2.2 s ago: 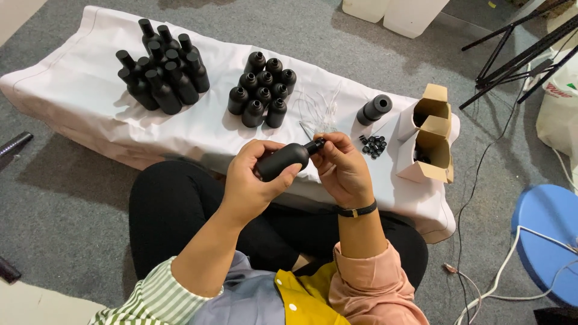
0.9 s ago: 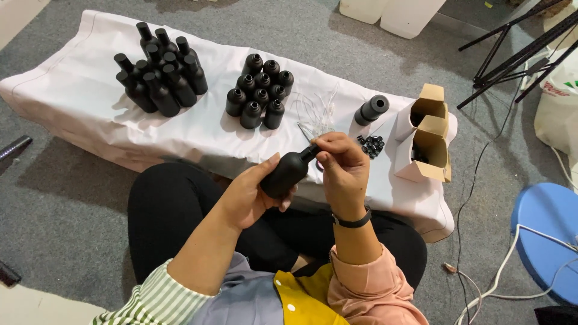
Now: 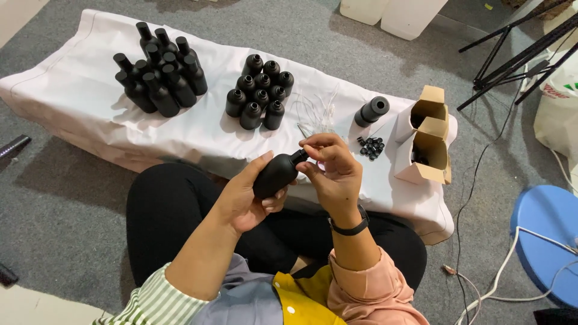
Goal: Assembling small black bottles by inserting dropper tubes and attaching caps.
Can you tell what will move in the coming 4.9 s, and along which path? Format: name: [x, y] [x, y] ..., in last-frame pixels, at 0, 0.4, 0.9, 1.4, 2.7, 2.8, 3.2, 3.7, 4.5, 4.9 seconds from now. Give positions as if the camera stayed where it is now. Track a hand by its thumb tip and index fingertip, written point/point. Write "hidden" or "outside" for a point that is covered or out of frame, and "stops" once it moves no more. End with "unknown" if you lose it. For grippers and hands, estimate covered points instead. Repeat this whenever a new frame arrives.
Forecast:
matte black bottle: [275, 175] [275, 177] [274, 177] [286, 153] [297, 163] [292, 165] [291, 151] [269, 154] [265, 162] [270, 161]
left hand: [270, 146]/[291, 175] [271, 147]/[286, 180] [270, 150]/[283, 180] [285, 158]/[283, 140] [293, 114]/[299, 114] [290, 114]/[297, 115] [295, 152]/[302, 133] [278, 172]/[281, 150] [276, 184]/[279, 160] [281, 182]/[282, 157]
right hand: [297, 162]/[304, 151] [296, 162]/[305, 159] [297, 162]/[303, 156] [284, 170]/[285, 133] [308, 159]/[288, 154] [303, 161]/[285, 152] [306, 153]/[300, 140] [306, 149]/[307, 132] [307, 154]/[305, 148] [310, 155]/[308, 148]

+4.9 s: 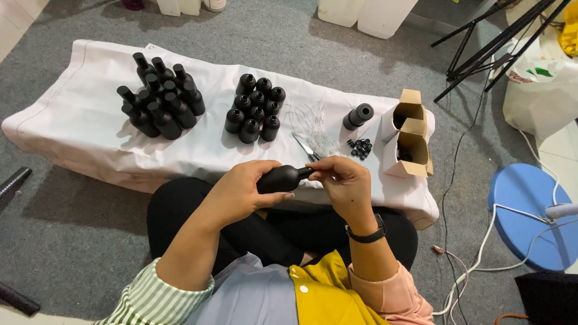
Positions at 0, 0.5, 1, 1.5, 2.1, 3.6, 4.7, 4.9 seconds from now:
matte black bottle: [280, 179] [288, 179] [289, 161] [288, 182] [284, 197] [292, 182] [260, 166] [261, 164]
left hand: [293, 198]/[290, 175] [301, 201]/[298, 178] [298, 177]/[288, 150] [295, 152]/[295, 141] [290, 155]/[286, 158] [295, 180]/[303, 146] [273, 179]/[252, 162] [271, 175]/[257, 161]
right hand: [313, 169]/[311, 164] [316, 168]/[309, 159] [295, 173]/[298, 145] [292, 184]/[293, 162] [293, 192]/[281, 179] [301, 187]/[301, 172] [393, 150]/[407, 130] [408, 144]/[410, 138]

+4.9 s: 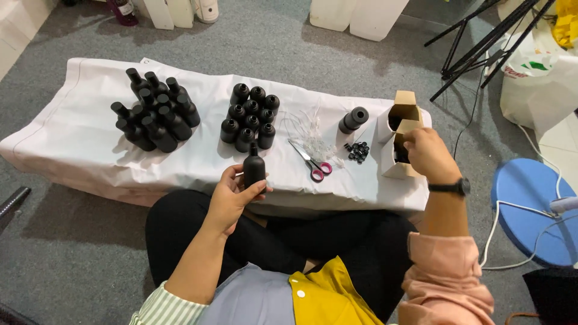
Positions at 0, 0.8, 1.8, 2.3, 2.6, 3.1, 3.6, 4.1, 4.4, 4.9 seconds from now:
matte black bottle: [255, 172] [262, 171] [260, 176] [259, 179] [260, 180] [262, 178] [259, 179] [268, 169] [274, 166] [277, 173]
black bottle cap: hidden hidden hidden hidden [402, 148] [408, 145] [423, 142] [329, 175] [325, 165] [330, 169]
left hand: [266, 183]/[251, 169] [247, 171]/[279, 169] [245, 177]/[276, 176] [243, 180]/[274, 179] [244, 180]/[268, 181] [247, 179]/[268, 182] [244, 179]/[267, 182] [263, 181]/[263, 157] [273, 184]/[266, 151] [274, 191]/[264, 161]
right hand: [404, 144]/[405, 137] [396, 160]/[394, 148] [395, 160]/[396, 145] [401, 158]/[400, 148] [405, 155]/[398, 144] [411, 152]/[410, 136] [434, 137]/[426, 132] [335, 178]/[330, 161] [324, 175]/[331, 151] [333, 178]/[338, 161]

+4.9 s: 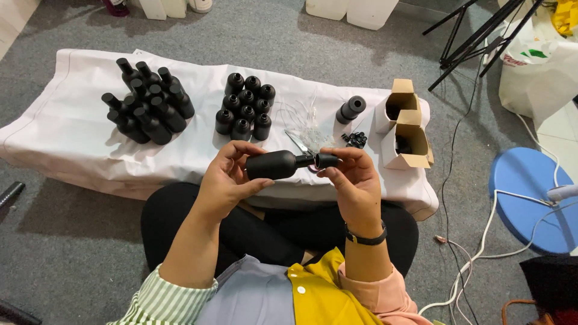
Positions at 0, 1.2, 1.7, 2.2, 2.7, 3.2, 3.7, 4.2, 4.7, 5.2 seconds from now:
matte black bottle: [273, 165] [273, 141] [265, 149] [264, 154] [266, 159] [269, 157] [278, 157] [290, 158] [301, 160] [303, 187]
black bottle cap: [327, 161] [301, 174] [297, 175] [295, 181] [294, 184] [295, 183] [293, 182] [300, 192] [329, 183] [331, 166]
left hand: [270, 183]/[259, 153] [246, 121]/[263, 113] [231, 112]/[248, 128] [235, 111]/[243, 135] [238, 115]/[244, 141] [247, 111]/[249, 136] [272, 106]/[271, 131] [287, 110]/[286, 131] [280, 132]/[285, 148] [300, 193]/[315, 201]
right hand: [329, 169]/[335, 152] [299, 186]/[310, 169] [295, 187]/[309, 169] [292, 187]/[299, 177] [292, 192]/[300, 182] [295, 193]/[307, 179] [293, 183]/[285, 183] [311, 184]/[291, 198] [338, 165]/[327, 192] [332, 148]/[335, 172]

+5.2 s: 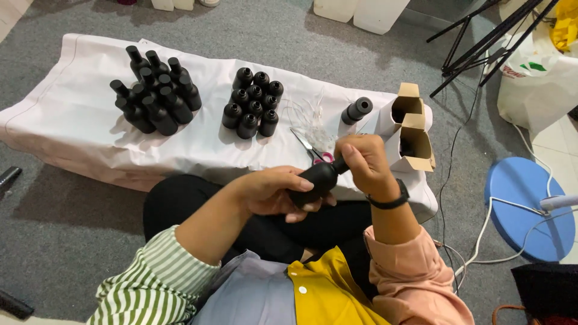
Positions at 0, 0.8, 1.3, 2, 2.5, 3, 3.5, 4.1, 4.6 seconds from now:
matte black bottle: [313, 182] [308, 180] [301, 167] [313, 142] [312, 164] [326, 176] [331, 181] [324, 152] [292, 162]
black bottle cap: [342, 163] [333, 167] [320, 155] [320, 114] [320, 131] [334, 140] [328, 145] [346, 129] [328, 155]
left hand: [311, 187]/[325, 197] [321, 200]/[317, 201] [305, 184]/[294, 163] [294, 155]/[301, 139] [319, 117]/[343, 116] [336, 126]/[345, 145] [330, 130]/[337, 148] [319, 159]/[327, 136] [294, 162]/[300, 164]
right hand: [344, 145]/[345, 169] [338, 143]/[340, 167] [319, 135]/[329, 158] [318, 143]/[310, 128] [319, 170]/[306, 154] [346, 172]/[317, 166] [345, 167]/[316, 174] [336, 167]/[338, 143] [337, 156]/[335, 166]

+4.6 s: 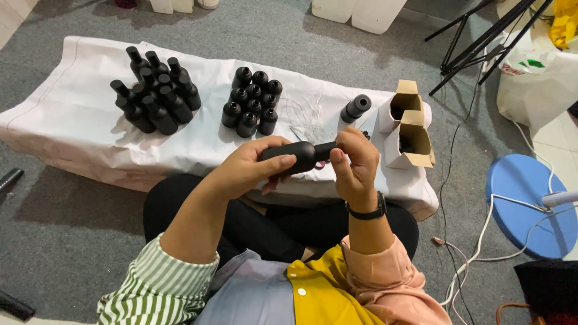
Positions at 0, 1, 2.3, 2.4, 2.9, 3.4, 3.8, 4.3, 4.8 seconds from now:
matte black bottle: [291, 158] [298, 157] [292, 171] [295, 170] [297, 189] [293, 168] [296, 200] [289, 168] [286, 205]
black bottle cap: [327, 151] [329, 153] hidden hidden [317, 173] [314, 177] [312, 181] hidden hidden
left hand: [293, 157]/[299, 160] [310, 171]/[295, 151] [299, 187]/[284, 164] [309, 190]/[290, 163] [312, 201]/[305, 207] [295, 188]/[287, 163] [309, 217]/[304, 222] [290, 184]/[284, 164] [299, 220]/[299, 222]
right hand: [336, 150]/[334, 162] [331, 134]/[324, 155] [310, 148]/[311, 169] [313, 144]/[318, 166] [320, 149]/[322, 171] [313, 143]/[317, 166] [310, 154]/[321, 178] [305, 144]/[311, 163] [301, 164]/[310, 188]

